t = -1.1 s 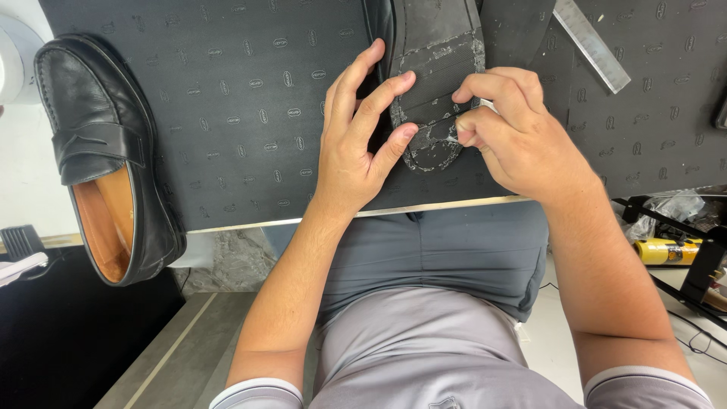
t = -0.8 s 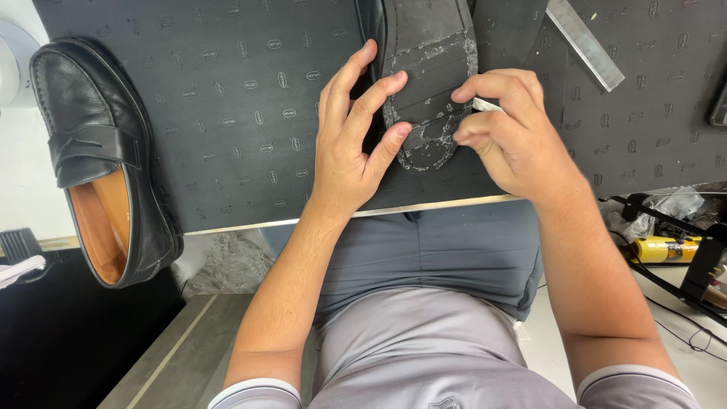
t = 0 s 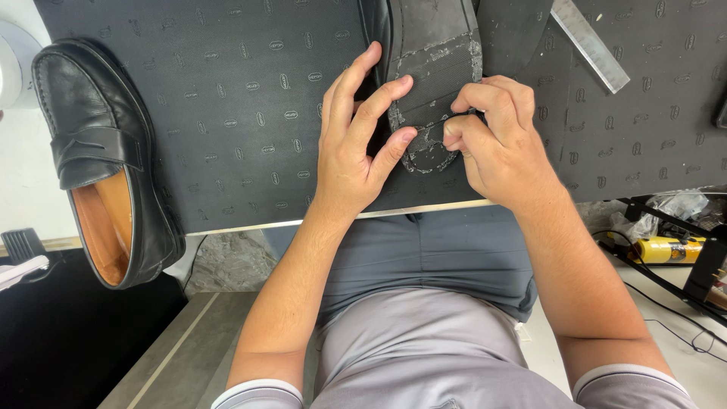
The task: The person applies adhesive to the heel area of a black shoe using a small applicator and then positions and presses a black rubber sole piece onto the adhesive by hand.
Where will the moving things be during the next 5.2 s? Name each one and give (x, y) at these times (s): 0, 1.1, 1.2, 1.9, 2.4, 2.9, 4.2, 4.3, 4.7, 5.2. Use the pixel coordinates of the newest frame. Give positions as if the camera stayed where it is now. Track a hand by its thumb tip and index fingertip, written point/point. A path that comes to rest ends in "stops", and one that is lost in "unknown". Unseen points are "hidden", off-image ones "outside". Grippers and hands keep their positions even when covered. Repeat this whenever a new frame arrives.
black loafer with worn sole facing up: (427, 48) (425, 51) (426, 52) (427, 52) (404, 53) (398, 43) (343, 77) (345, 78) (347, 82) (347, 90)
left hand: (421, 134)/(406, 88) (418, 134)/(404, 89) (418, 134)/(404, 89) (417, 137)/(406, 92) (397, 148)/(397, 133) (429, 145)/(438, 126) (467, 98)/(474, 80) (472, 100)/(478, 74) (473, 86)/(472, 65) (470, 94)/(464, 79)
right hand: (448, 133)/(454, 136) (453, 139)/(453, 136) (460, 139)/(443, 135) (468, 133)/(471, 133) (451, 141)/(463, 75) (463, 149)/(489, 67) (480, 119)/(464, 79) (479, 117)/(465, 70) (471, 111)/(477, 71) (452, 100)/(468, 90)

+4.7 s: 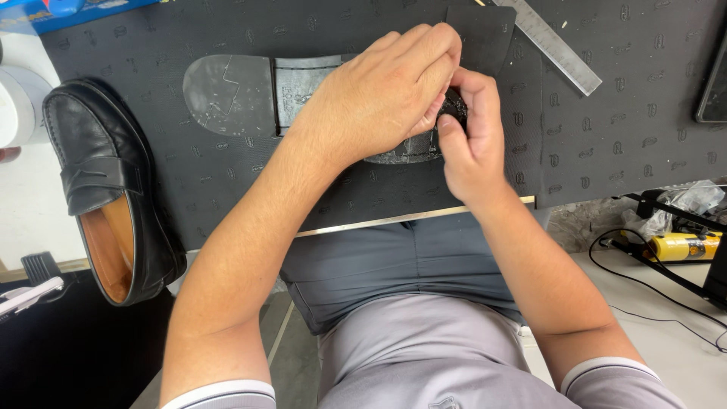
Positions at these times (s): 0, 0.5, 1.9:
left hand: (439, 97)/(435, 78) (436, 105)/(428, 91) (431, 107)/(425, 99)
right hand: (444, 119)/(445, 82) (422, 111)/(436, 101) (442, 99)/(444, 103)

